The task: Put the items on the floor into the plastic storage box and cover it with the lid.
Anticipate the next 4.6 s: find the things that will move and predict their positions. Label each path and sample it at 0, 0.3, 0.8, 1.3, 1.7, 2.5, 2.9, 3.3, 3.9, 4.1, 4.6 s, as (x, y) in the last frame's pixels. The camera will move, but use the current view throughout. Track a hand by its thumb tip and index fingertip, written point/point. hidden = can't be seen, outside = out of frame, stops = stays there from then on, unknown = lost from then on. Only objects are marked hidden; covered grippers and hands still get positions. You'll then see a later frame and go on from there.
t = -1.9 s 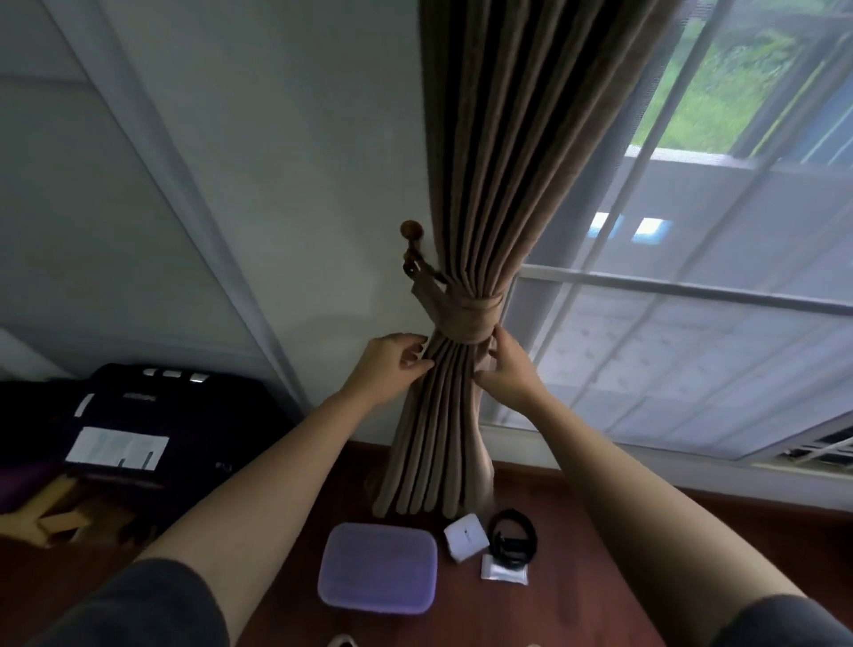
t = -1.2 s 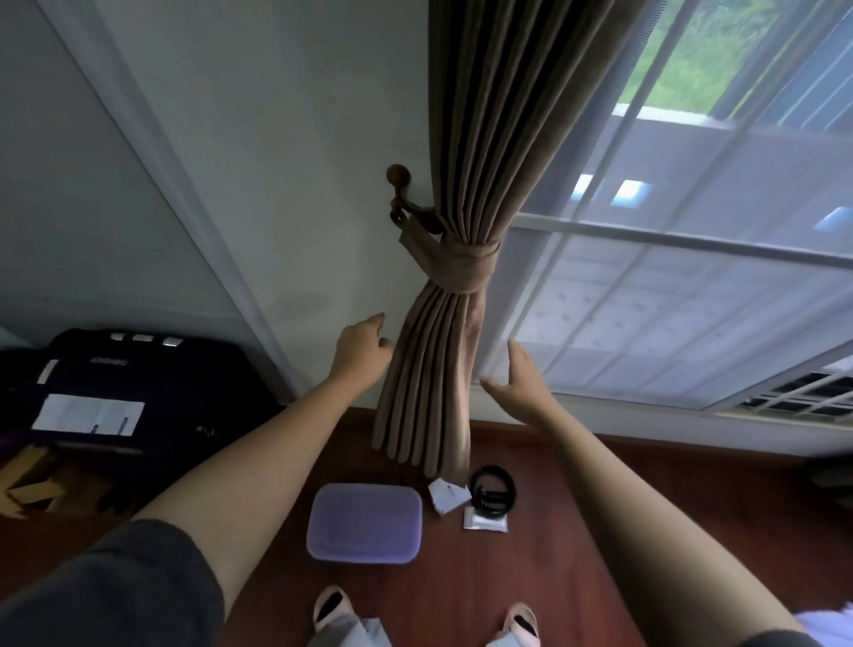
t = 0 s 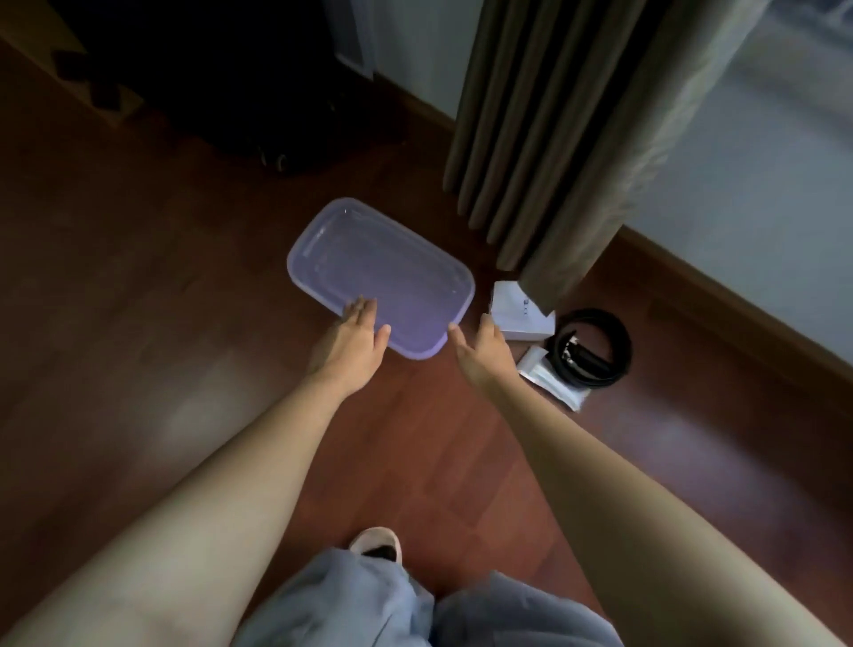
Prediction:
purple plastic storage box: (381, 282) (382, 286) (388, 319) (506, 436) (579, 488) (575, 482) stops
purple plastic lid: (381, 275) (382, 282) (389, 312) (514, 431) (588, 486) (587, 481) (740, 488) (752, 577) (735, 559) stops
small white cardboard box: (521, 312) (521, 312) (521, 312) (521, 312) (521, 312) (521, 312) (521, 312) (521, 312) (521, 312) (521, 312) (515, 333)
left hand: (382, 324)/(367, 296) (369, 306)/(348, 282) (338, 284)/(307, 255) (488, 357)/(478, 330) (564, 402)/(555, 372) (570, 397)/(552, 374) (624, 406)/(620, 366) (578, 434)/(585, 391) (583, 422)/(583, 388) (554, 365)/(549, 340) (522, 360)/(499, 331)
right hand: (450, 322)/(486, 314) (429, 306)/(456, 315) (450, 333)/(464, 330) (597, 477)/(600, 461) (662, 540)/(666, 525) (666, 535)/(682, 518) (801, 604)/(805, 601) (722, 618)/(727, 625) (716, 567)/(752, 607) (645, 517)/(696, 513) (661, 545)/(699, 513)

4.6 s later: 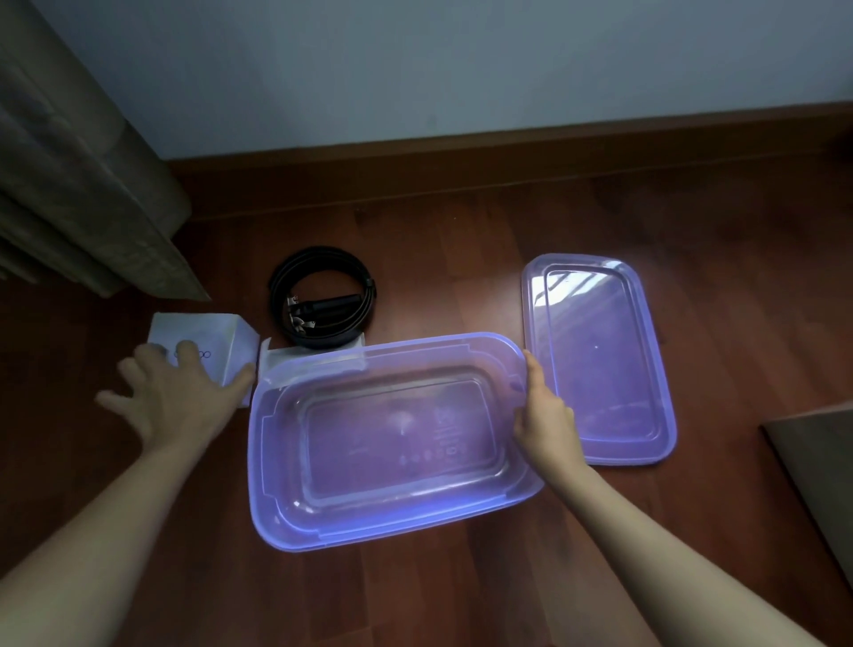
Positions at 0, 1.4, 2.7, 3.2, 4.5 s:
small white cardboard box: (203, 350) (363, 418) (337, 415) stops
coiled black belt: (321, 297) (321, 297) (317, 285) (470, 378) (456, 417)
left hand: (246, 370)/(186, 364) (353, 499)/(392, 407) (315, 299)/(296, 312) (448, 401)/(418, 380) (320, 306)/(314, 294)
right hand: (539, 410)/(535, 346) (535, 410)/(530, 346) (527, 408)/(527, 346) (533, 379)/(523, 353) (530, 382)/(515, 347)

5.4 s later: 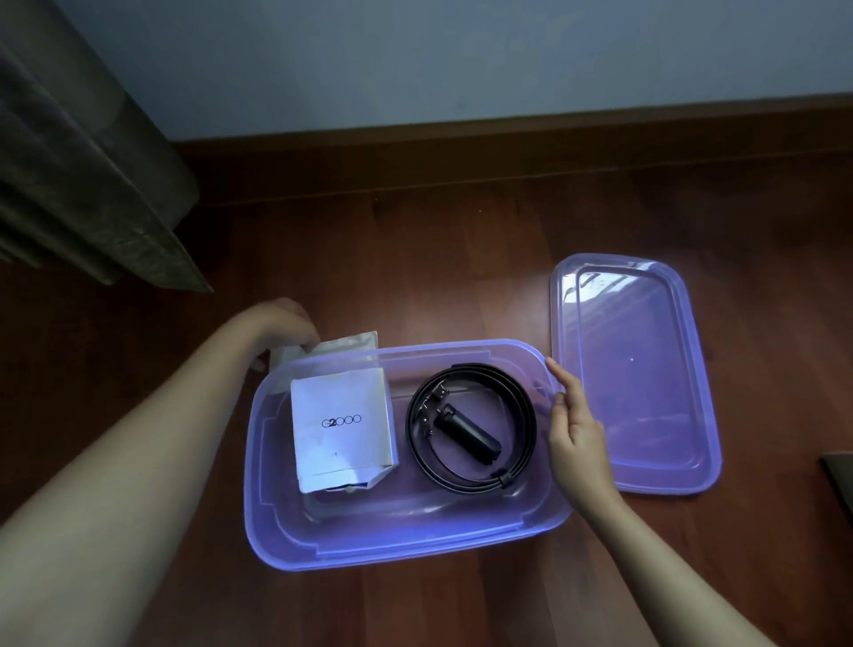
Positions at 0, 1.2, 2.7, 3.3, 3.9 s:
purple plastic lid: (633, 368) (633, 368) (551, 281) (409, 442) (413, 441)
flat clear and white packet: (327, 354) (506, 389) (464, 388) stops
left hand: (301, 349)/(308, 331) (446, 377)/(467, 371) (251, 275)/(309, 273) (281, 384)/(266, 353) (277, 361)/(284, 343)
right hand: (558, 396)/(542, 358) (555, 392)/(542, 361) (681, 365)/(688, 327) (542, 416)/(557, 393) (524, 362)/(545, 337)

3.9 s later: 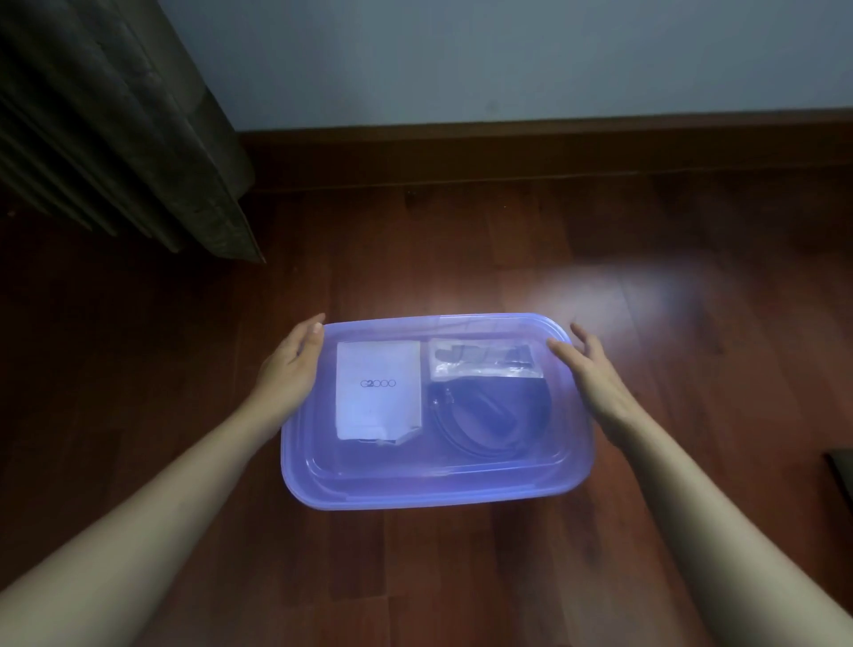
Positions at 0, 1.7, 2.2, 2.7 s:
purple plastic storage box: (436, 419) (245, 350) outside outside
purple plastic lid: (436, 406) (217, 331) outside outside
small white cardboard box: (378, 390) (140, 332) outside outside
coiled black belt: (486, 411) (340, 333) (21, 340) (30, 300)
small black cylindrical case: (484, 407) (308, 325) hidden hidden
flat clear and white packet: (485, 360) (279, 267) outside outside
left hand: (320, 324)/(324, 312) (29, 351)/(86, 402) unknown
right hand: (542, 338)/(562, 319) (357, 300)/(380, 310) outside/(4, 272) outside/(44, 263)

